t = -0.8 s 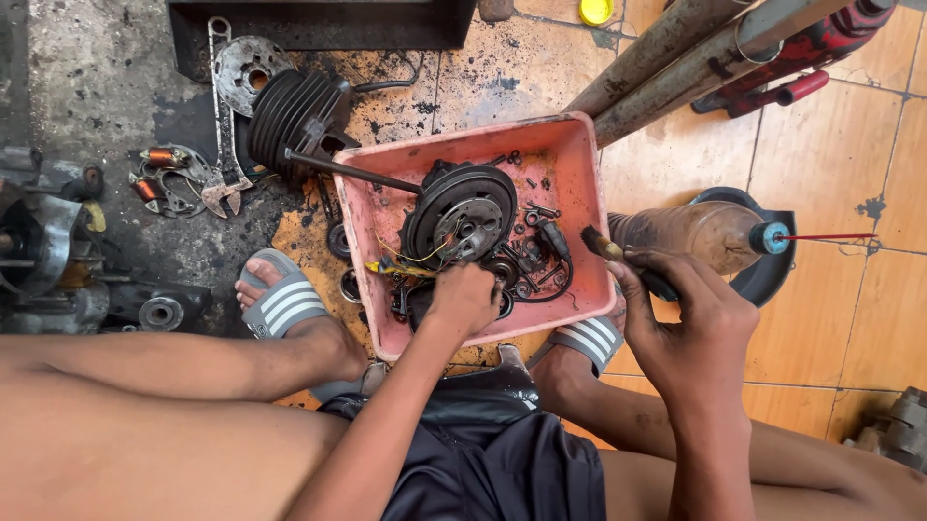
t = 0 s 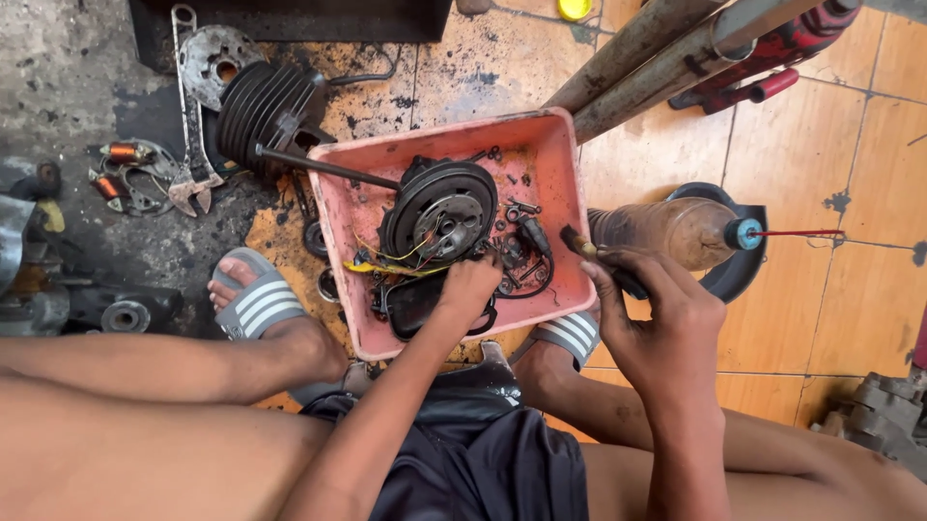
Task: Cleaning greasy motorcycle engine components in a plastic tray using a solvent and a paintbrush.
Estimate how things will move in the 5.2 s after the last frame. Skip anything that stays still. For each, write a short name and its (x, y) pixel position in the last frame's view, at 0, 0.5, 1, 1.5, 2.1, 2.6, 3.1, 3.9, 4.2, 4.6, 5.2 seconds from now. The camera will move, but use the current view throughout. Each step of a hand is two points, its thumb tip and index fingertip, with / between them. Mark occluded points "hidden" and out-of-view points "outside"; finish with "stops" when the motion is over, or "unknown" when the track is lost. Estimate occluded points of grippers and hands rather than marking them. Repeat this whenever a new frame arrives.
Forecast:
paintbrush with black-tipped handle: (603, 259) (618, 252) (582, 244) (558, 249) (551, 257) (526, 295) (522, 266) (535, 271) (559, 244) (540, 277) (518, 265)
small round metal gear disc: (504, 255) (498, 250) (460, 243) (460, 246) (459, 248) (428, 261) (418, 272) (430, 249) (433, 249) (432, 246) (439, 241)
left hand: (476, 278)/(488, 273) (494, 263)/(497, 243) (456, 211)/(482, 223) (457, 190)/(515, 201) (443, 196)/(513, 192) (414, 218)/(468, 220) (398, 224)/(445, 227) (395, 221)/(449, 209) (400, 220)/(455, 208) (399, 227)/(435, 218) (408, 223)/(435, 228)
right hand: (592, 261)/(598, 262) (612, 249)/(619, 256) (612, 235)/(617, 245) (579, 239)/(596, 246) (584, 262)/(593, 264) (578, 294)/(583, 301) (558, 263)/(568, 271) (573, 276)/(577, 272) (603, 261)/(610, 262) (582, 281)/(584, 283) (526, 261)/(538, 258)

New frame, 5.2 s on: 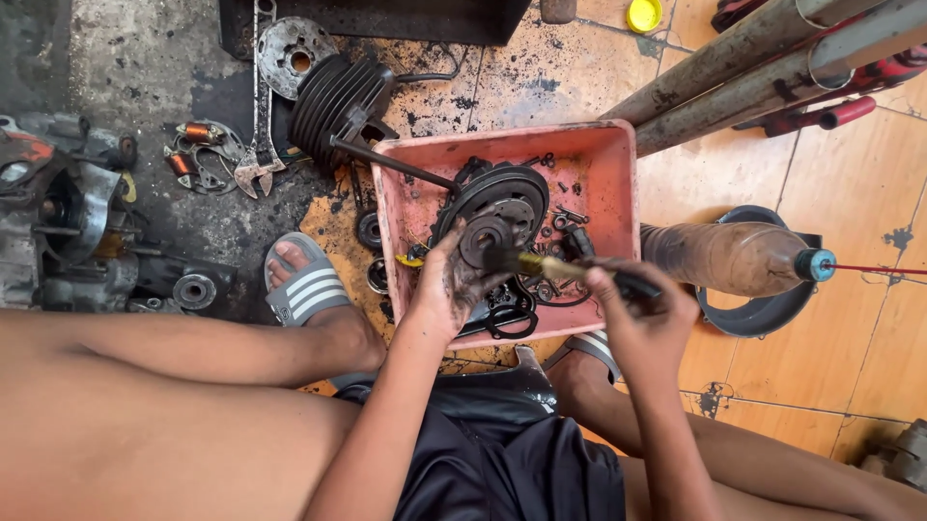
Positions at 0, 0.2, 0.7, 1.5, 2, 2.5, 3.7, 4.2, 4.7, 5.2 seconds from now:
paintbrush with black-tipped handle: (574, 274) (573, 269) (569, 256) (549, 298) (551, 292) (556, 312) (545, 311) (548, 313) (561, 298) (564, 294)
left hand: (459, 222)/(482, 229) (459, 213)/(485, 210) (465, 215)/(492, 212) (460, 220)/(489, 215) (464, 216)/(494, 211) (458, 218)/(483, 209) (456, 217)/(486, 211) (459, 215)/(489, 202) (455, 210)/(483, 197) (456, 207)/(492, 192)
right hand: (582, 271)/(595, 268) (594, 266)/(600, 266) (586, 261)/(599, 263) (559, 325)/(559, 324) (560, 323)/(556, 323) (579, 344)/(579, 348) (562, 353)/(570, 346) (553, 341)/(558, 338) (578, 335)/(582, 332) (570, 333)/(575, 340)

